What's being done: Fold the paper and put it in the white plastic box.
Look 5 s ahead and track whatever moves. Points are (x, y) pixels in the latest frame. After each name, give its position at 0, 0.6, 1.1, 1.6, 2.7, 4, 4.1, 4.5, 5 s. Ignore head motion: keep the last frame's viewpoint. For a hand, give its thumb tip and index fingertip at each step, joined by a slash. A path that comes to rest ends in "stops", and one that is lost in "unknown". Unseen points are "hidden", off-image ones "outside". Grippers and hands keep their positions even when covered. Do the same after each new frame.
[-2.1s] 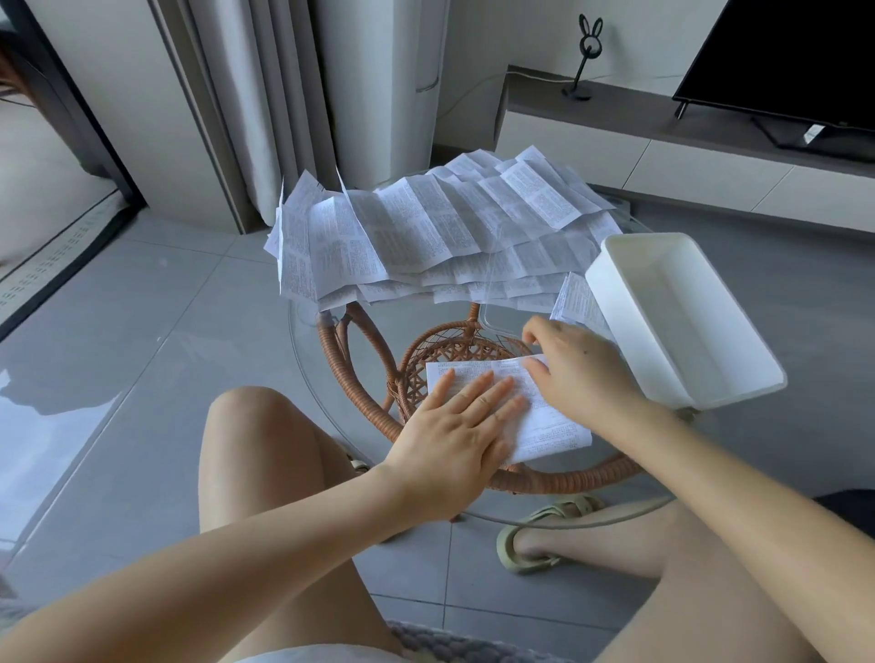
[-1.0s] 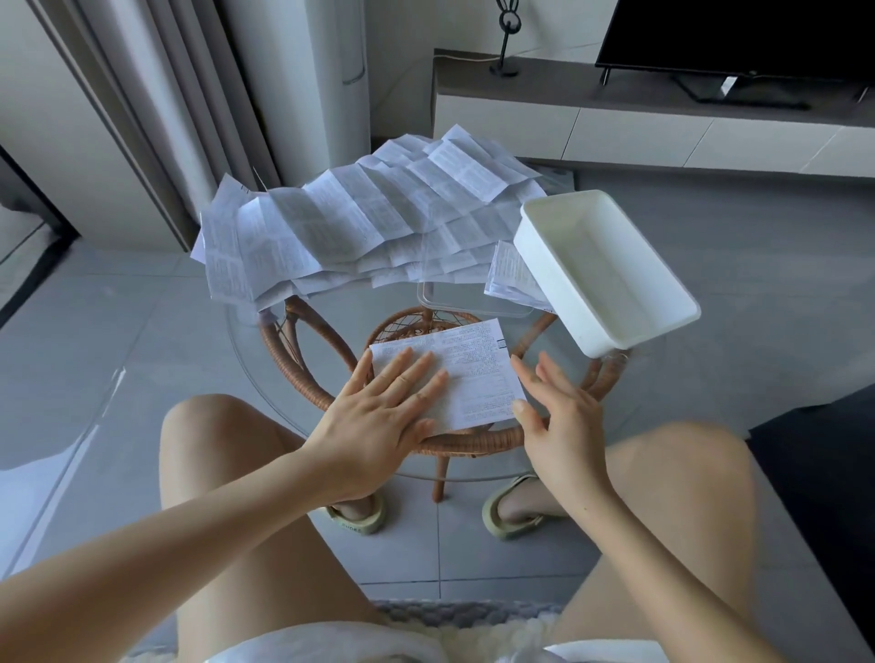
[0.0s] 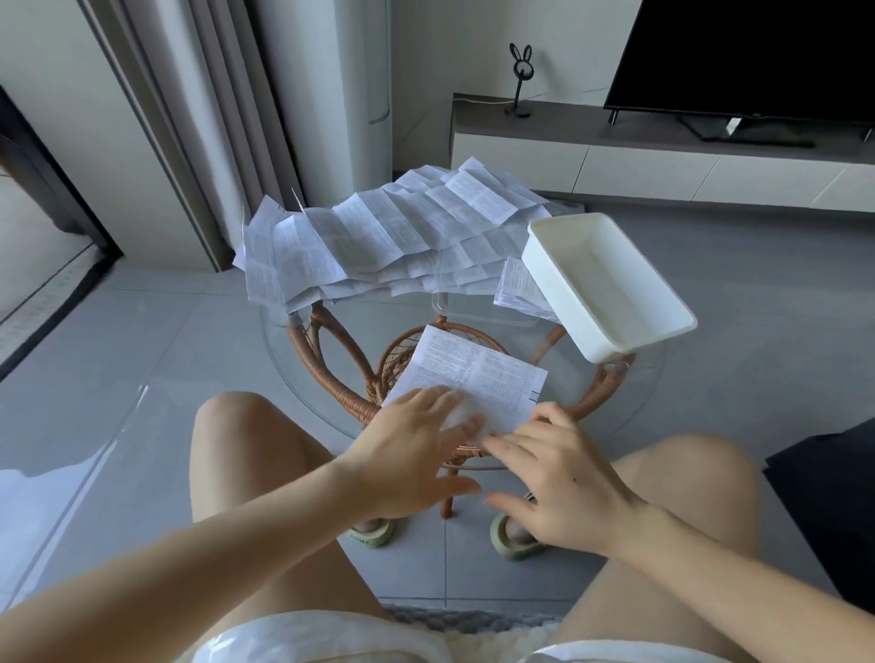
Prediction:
printed paper leaflet: (462, 385) (461, 423) (458, 410) (468, 408) (470, 408) (465, 414) (465, 412) (481, 405) (488, 404)
left hand: (471, 480)/(466, 428) (422, 452)/(425, 459) (426, 410)/(400, 427) (410, 405)/(404, 407) (426, 413)/(418, 392) (414, 413)/(428, 406) (401, 410)/(418, 404) (424, 403)/(429, 411) (436, 392)/(430, 403)
right hand: (478, 490)/(484, 435) (516, 485)/(498, 447) (500, 413)/(503, 428) (515, 407)/(531, 425) (514, 417)/(525, 419) (512, 417)/(513, 426) (515, 418)/(515, 432) (525, 411)/(541, 433) (528, 414)/(533, 432)

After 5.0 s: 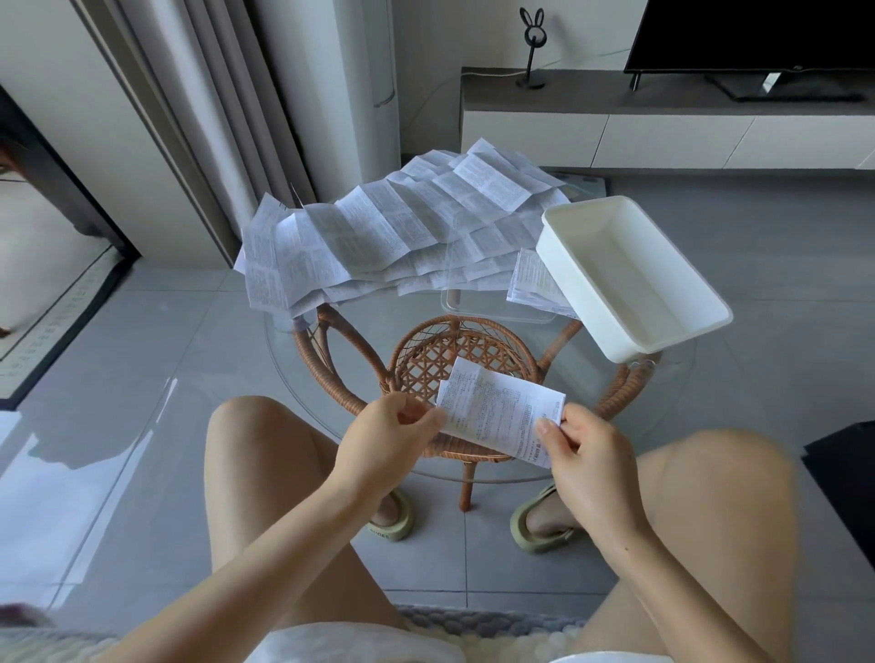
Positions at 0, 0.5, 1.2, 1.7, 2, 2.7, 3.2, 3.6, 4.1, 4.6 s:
printed paper leaflet: (499, 411) (498, 415) (489, 426) (479, 424) (478, 423) (490, 428) (481, 433) (482, 439) (514, 267) (543, 261)
left hand: (443, 401)/(438, 413) (458, 420)/(450, 438) (459, 446)/(485, 409) (458, 449)/(479, 417) (460, 444)/(486, 418) (461, 444)/(494, 415) (467, 469)/(491, 419) (458, 430)/(450, 430) (472, 273)/(478, 274) (527, 263)/(518, 269)
right hand: (543, 421)/(548, 440) (542, 419)/(548, 440) (535, 419)/(556, 444) (526, 416)/(539, 441) (529, 413)/(539, 437) (539, 449)/(531, 410) (506, 480)/(512, 421) (538, 441)/(524, 417) (596, 301)/(603, 302) (611, 299)/(632, 317)

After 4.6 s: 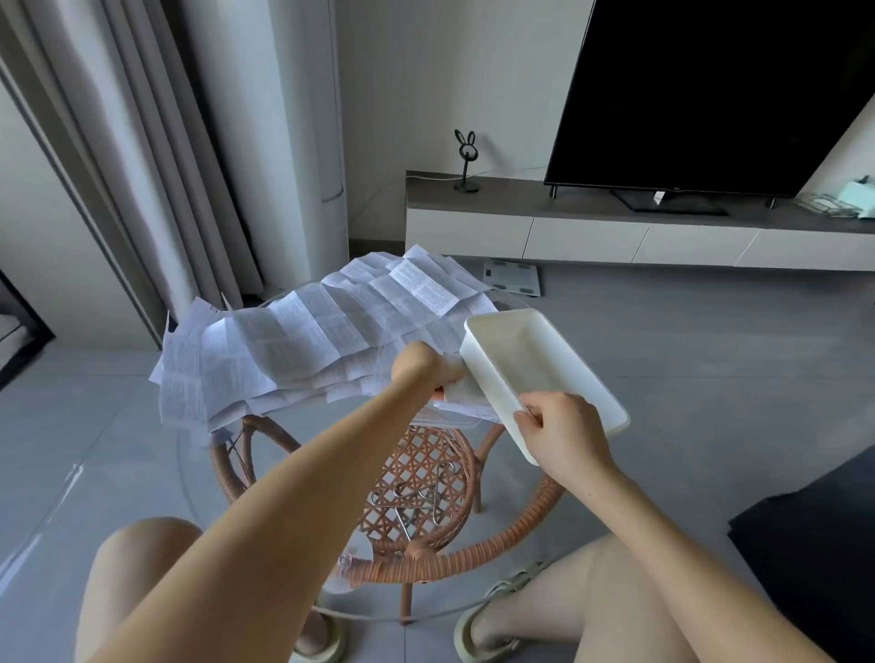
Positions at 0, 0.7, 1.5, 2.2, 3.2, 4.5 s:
printed paper leaflet: (323, 323) (326, 321) (286, 304) (370, 489) (372, 512) (398, 555)
left hand: (452, 369)/(443, 377) (318, 368)/(300, 350) (246, 275)/(245, 283) (291, 444)/(317, 419) (223, 474)/(232, 484) (289, 482)/(278, 490)
right hand: (525, 410)/(541, 431) (431, 374)/(443, 371) (296, 315)/(306, 318) (421, 533)/(392, 472) (352, 438)/(383, 434) (322, 485)/(367, 470)

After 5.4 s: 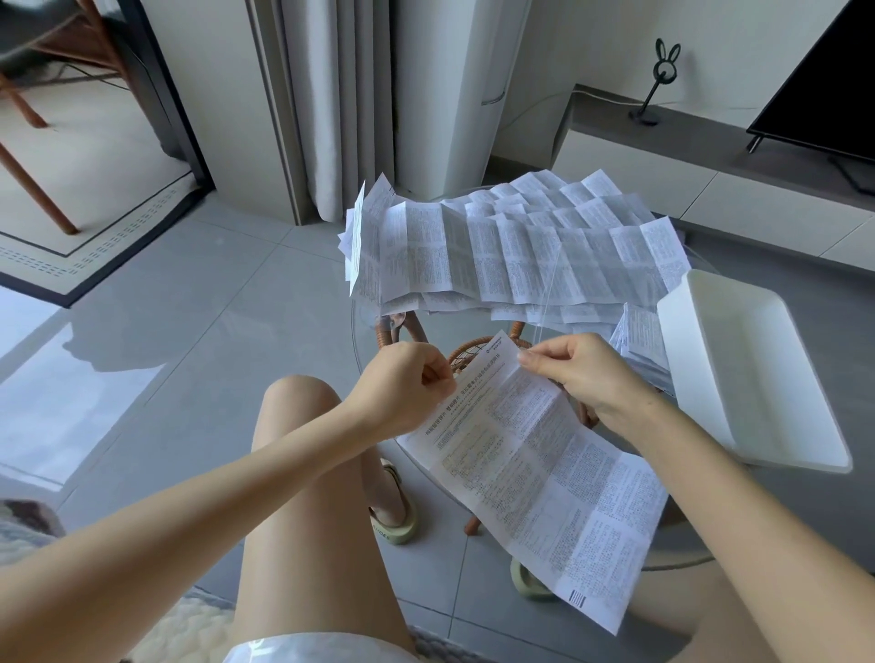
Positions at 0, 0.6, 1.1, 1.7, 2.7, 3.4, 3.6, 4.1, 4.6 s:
printed paper leaflet: (540, 478) (537, 427) (521, 426) (515, 429) (514, 431) (524, 440) (526, 439) (563, 492) (555, 473)
left hand: (448, 377)/(447, 387) (445, 376)/(439, 382) (430, 380)/(428, 389) (432, 377)/(423, 383) (428, 364)/(416, 370) (521, 556)/(542, 461) (502, 546)/(543, 463) (484, 527)/(521, 479) (454, 521)/(473, 507)
right hand: (512, 358)/(508, 360) (484, 377)/(488, 344) (560, 434)/(585, 413) (603, 457)/(604, 440) (583, 490)/(582, 451) (577, 587)/(598, 494) (615, 541)/(621, 493) (593, 599)/(603, 624) (612, 486)/(633, 508)

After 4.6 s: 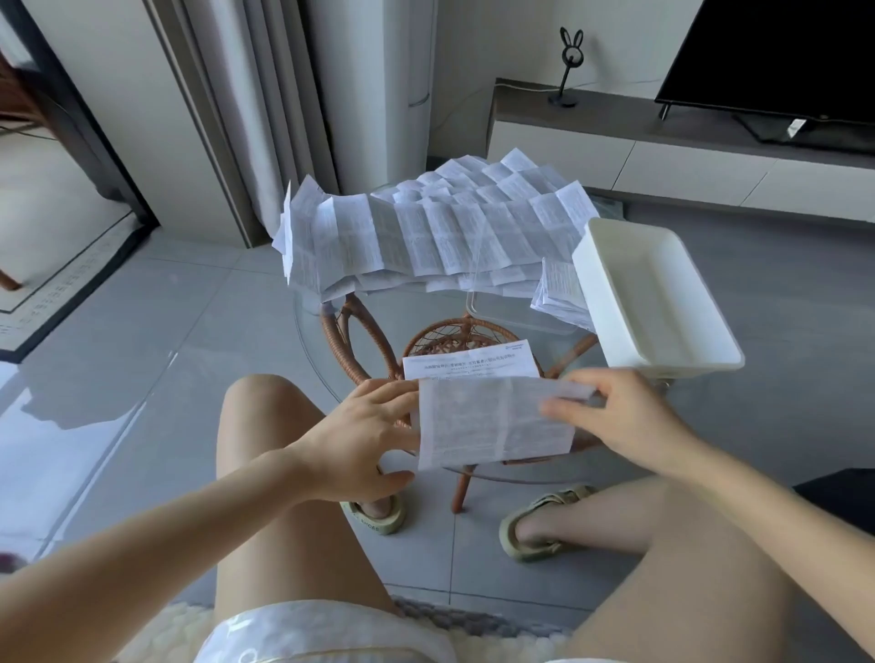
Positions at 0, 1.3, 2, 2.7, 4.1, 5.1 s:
printed paper leaflet: (489, 410) (483, 398) (485, 396) (478, 394) (478, 432) (464, 413)
left hand: (410, 473)/(425, 458) (478, 397)/(472, 366) (471, 407)/(458, 380) (482, 408)/(473, 352) (451, 477)/(468, 455) (429, 419)/(404, 457)
right hand: (535, 409)/(552, 421) (500, 364)/(528, 373) (499, 364)/(530, 375) (515, 423)/(512, 386) (511, 472)/(507, 471) (479, 387)/(509, 399)

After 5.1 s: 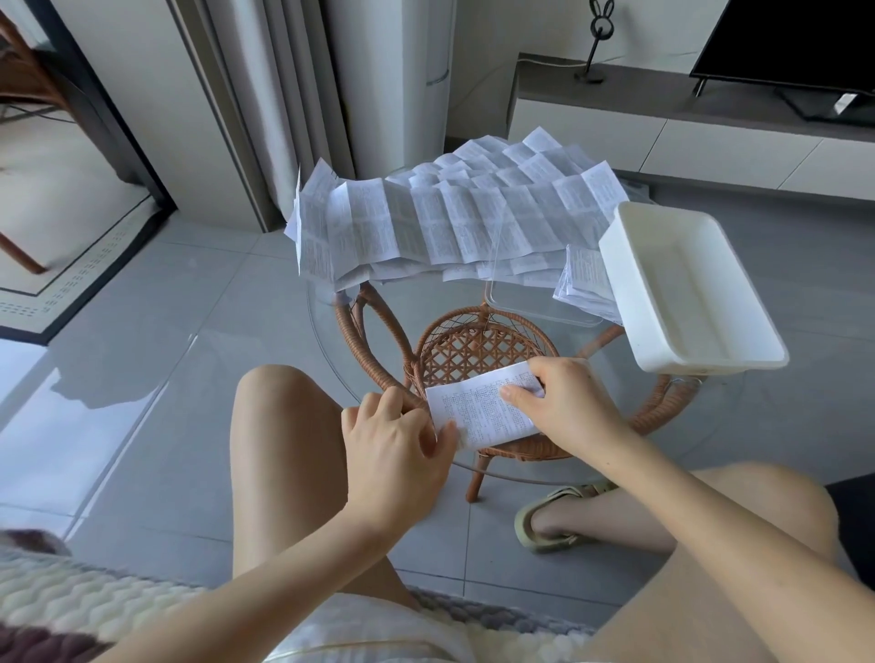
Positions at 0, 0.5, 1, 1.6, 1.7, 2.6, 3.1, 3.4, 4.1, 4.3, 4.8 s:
printed paper leaflet: (485, 407) (481, 405) (491, 403) (496, 405) (495, 406) (490, 421) (533, 407) (623, 282) (629, 280) (630, 277) (613, 269)
white plastic box: (688, 288) (688, 288) (688, 288) (688, 288) (688, 288) (688, 288) (688, 286) (688, 288) (714, 270) (705, 267) (689, 289)
left hand: (450, 414)/(423, 452) (446, 414)/(428, 428) (439, 433)/(492, 429) (429, 455)/(497, 441) (429, 450)/(494, 443) (403, 460)/(461, 454) (468, 397)/(473, 405) (549, 262)/(548, 259) (554, 274)/(556, 277) (554, 273)/(558, 277) (523, 241)/(521, 259)
right hand: (501, 381)/(533, 394) (506, 382)/(548, 391) (503, 405)/(522, 380) (531, 419)/(528, 365) (532, 422)/(525, 368) (538, 406)/(525, 368) (630, 355)/(672, 336) (639, 339)/(674, 357) (741, 300)/(763, 332) (748, 294)/(754, 324) (610, 332)/(677, 346)

